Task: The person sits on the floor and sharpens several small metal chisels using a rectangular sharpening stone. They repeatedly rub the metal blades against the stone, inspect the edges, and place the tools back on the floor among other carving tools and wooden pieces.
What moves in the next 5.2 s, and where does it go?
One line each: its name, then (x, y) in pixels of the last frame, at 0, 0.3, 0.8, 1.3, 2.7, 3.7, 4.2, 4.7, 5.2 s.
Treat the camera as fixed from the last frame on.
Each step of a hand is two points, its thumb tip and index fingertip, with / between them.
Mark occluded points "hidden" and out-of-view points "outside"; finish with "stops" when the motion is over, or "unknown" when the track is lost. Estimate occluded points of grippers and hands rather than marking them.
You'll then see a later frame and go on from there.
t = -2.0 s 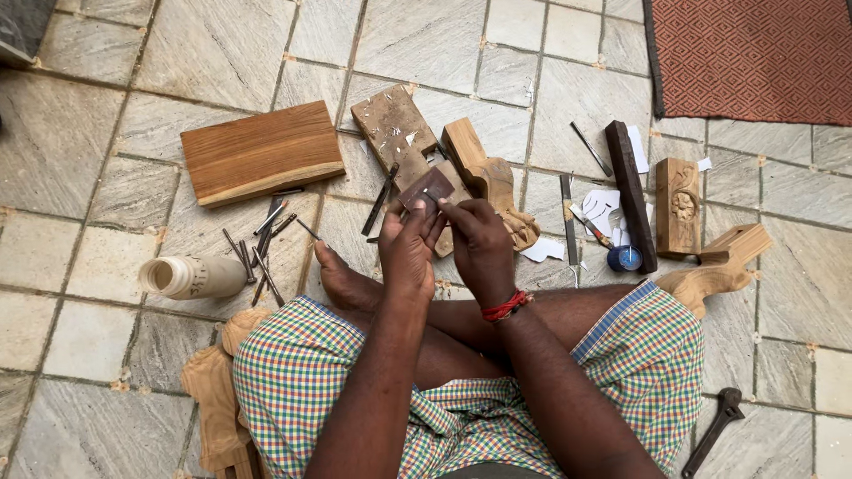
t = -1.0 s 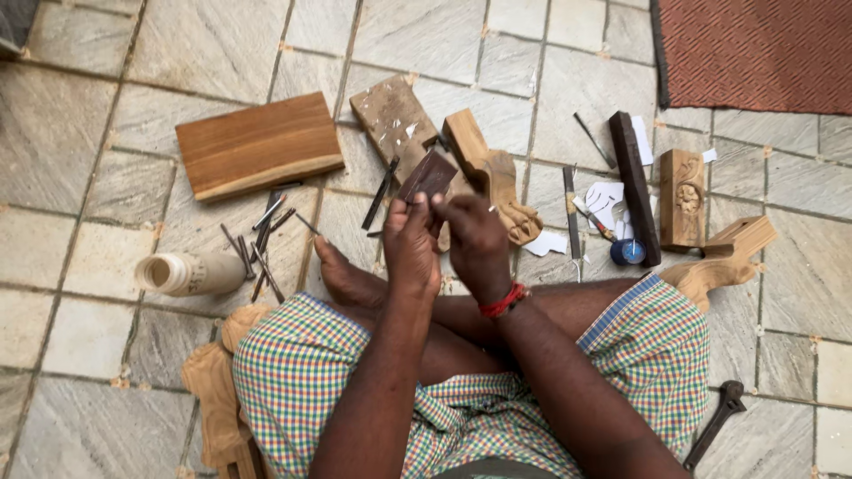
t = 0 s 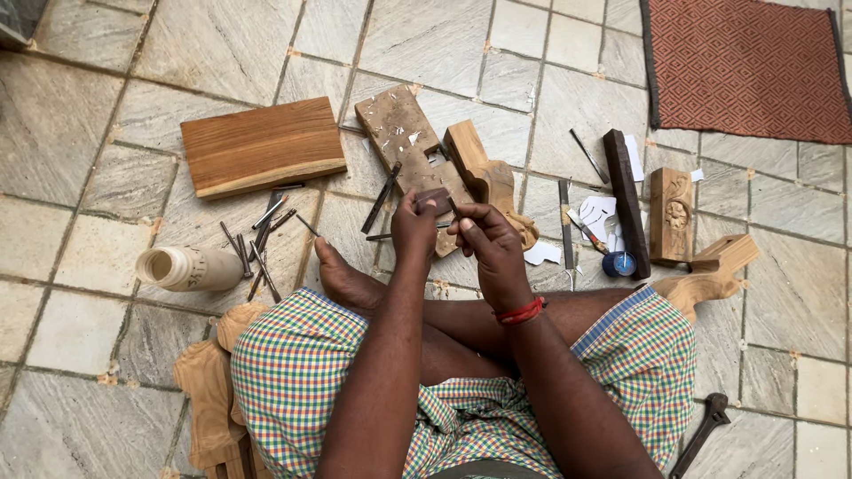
thin small metal chisel: (454, 208) (463, 225) (452, 239) (448, 244) hidden (418, 243) (433, 259) (396, 230) (396, 230)
dark flat metal chisel: (445, 225) (445, 225) (445, 225) (445, 225) (445, 225) (445, 225) (445, 225) (439, 208) (484, 211)
carved wooden lion-paw leg: (489, 180) (489, 180) (489, 180) (489, 180) (489, 180) (496, 172) (488, 162) stops
left hand: (430, 198)/(414, 184) (435, 221)/(441, 205) (433, 233)/(433, 209) (437, 236)/(431, 208) (508, 352)/(515, 339) (428, 246)/(426, 240) (422, 235)/(416, 236) (469, 220)/(457, 214) (482, 180)/(476, 180)
right hand: (466, 224)/(460, 212) (477, 242)/(472, 230) (470, 252)/(464, 242) (465, 255)/(459, 244) (525, 348)/(536, 344) (524, 217)/(520, 206) (511, 224)/(525, 180) (522, 198)/(535, 174) (500, 213)/(477, 213)

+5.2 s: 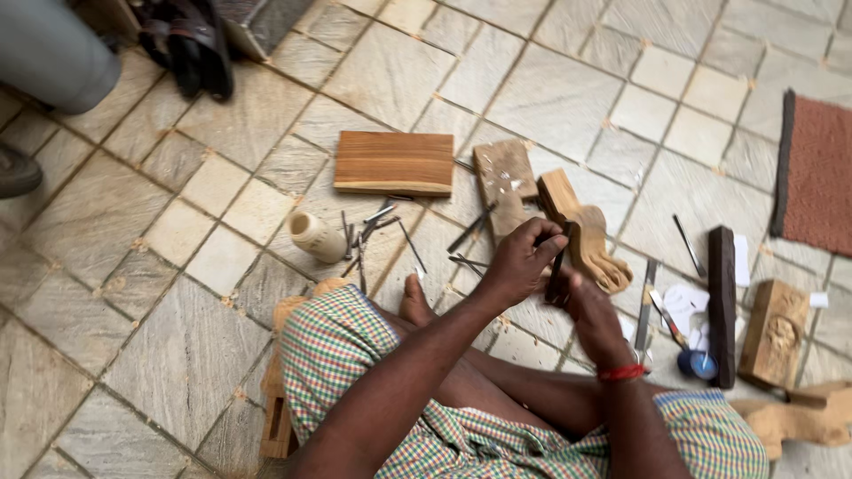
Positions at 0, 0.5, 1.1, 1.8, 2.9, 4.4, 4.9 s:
small reddish-brown sharpening stone: hidden hidden hidden hidden (515, 241) (528, 228) (525, 230)
dark flat metal chisel: (555, 270) (415, 132) (351, 75) (352, 73) (558, 279) (546, 213) (544, 215)
left hand: (563, 240)/(557, 239) (395, 169)/(386, 151) (371, 172)/(368, 161) (377, 175)/(380, 167) (501, 234)/(492, 219) (510, 232)/(521, 219) (512, 228)/(522, 213)
right hand: (575, 278)/(552, 271) (428, 138)/(429, 129) (371, 78)/(361, 77) (366, 73)/(356, 72) (563, 277)/(555, 258) (546, 239)/(542, 240) (545, 236)/(541, 234)

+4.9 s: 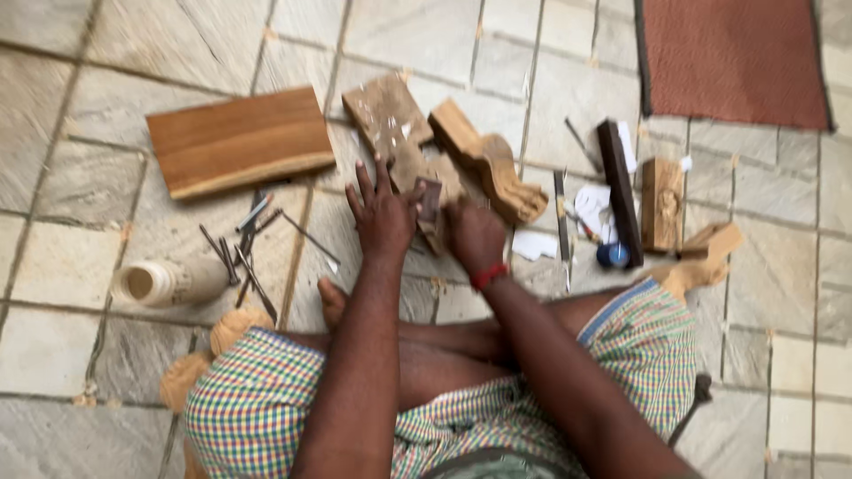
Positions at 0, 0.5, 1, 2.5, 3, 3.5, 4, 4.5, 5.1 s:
dark flat metal chisel: (444, 185) (443, 186) (442, 187) hidden hidden (441, 227) (440, 206) (438, 184) (437, 183)

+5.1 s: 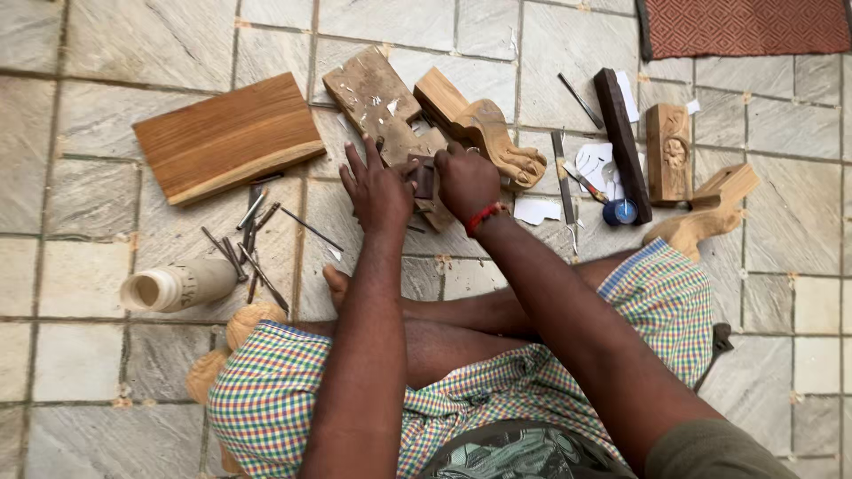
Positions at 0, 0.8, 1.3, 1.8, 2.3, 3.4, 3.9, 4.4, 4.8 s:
small reddish-brown sharpening stone: (421, 177) (417, 190) (428, 185) (428, 185) (428, 185) (428, 185) (423, 182) (445, 185) (437, 200)
dark flat metal chisel: (433, 161) (463, 146) (491, 254) (500, 251) (499, 238) (489, 241) (525, 222) (520, 197) (489, 212)
left hand: (417, 194)/(418, 183) (414, 185)/(410, 158) (486, 238)/(485, 220) (497, 239)/(497, 221) (492, 240)/(487, 199) (484, 230)/(476, 194) (415, 190)/(418, 152) (445, 184)/(448, 184) (452, 225)/(433, 183)
right hand: (450, 187)/(449, 188) (457, 159)/(452, 152) (496, 238)/(485, 232) (503, 238)/(490, 235) (504, 247)/(498, 233) (497, 253)/(490, 240) (528, 205)/(515, 197) (522, 201)/(515, 187) (483, 215)/(481, 207)

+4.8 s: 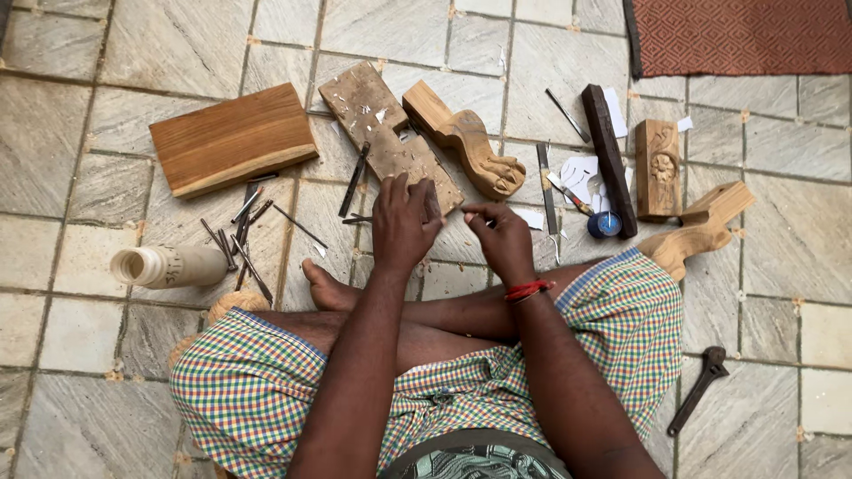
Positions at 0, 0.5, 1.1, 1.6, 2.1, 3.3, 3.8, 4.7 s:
small reddish-brown sharpening stone: (426, 200) (399, 187) (394, 184) (316, 128) (225, 61) (131, 97) (152, 102) (282, 129)
dark flat metal chisel: (474, 214) (436, 202) (406, 175) (428, 189) (498, 235) (493, 229) (492, 227) (494, 214)
left hand: (440, 225)/(421, 183) (408, 205)/(402, 176) (405, 206)/(391, 177) (396, 216)/(391, 193) (220, 70)/(228, 57) (146, 125)/(142, 104) (164, 106)/(148, 105) (252, 119)/(267, 129)
right hand: (467, 217)/(467, 208) (436, 210)/(436, 208) (422, 191)/(421, 192) (429, 193)/(427, 185) (478, 233)/(479, 218) (473, 226)/(473, 217) (473, 221)/(473, 211) (481, 212)/(477, 202)

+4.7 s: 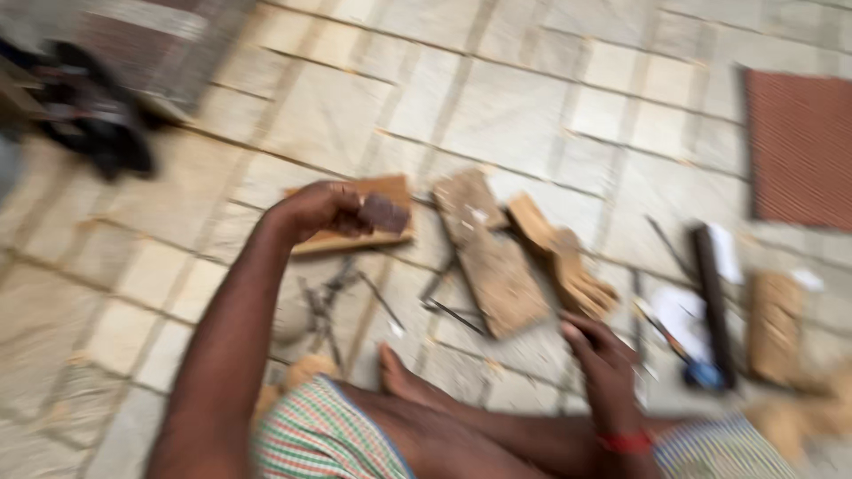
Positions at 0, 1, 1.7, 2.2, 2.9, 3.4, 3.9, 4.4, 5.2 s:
small reddish-brown sharpening stone: (383, 213) (484, 310) (488, 320) (491, 311) (492, 311) stops
dark flat metal chisel: (580, 335) (500, 330) (505, 338) (504, 304) (507, 307) (508, 330) (510, 315) stops
left hand: (361, 202)/(371, 211) (485, 337)/(479, 303) (489, 332)/(486, 293) (489, 336)/(487, 303) (490, 331)/(486, 304) (493, 330)/(488, 304) (497, 320)/(488, 308) (493, 317)/(487, 305) (498, 313)/(489, 305)
right hand: (568, 331)/(563, 317) (508, 327)/(504, 327) (514, 319)/(507, 321) (511, 328)/(510, 329) (514, 323)/(512, 326) stops

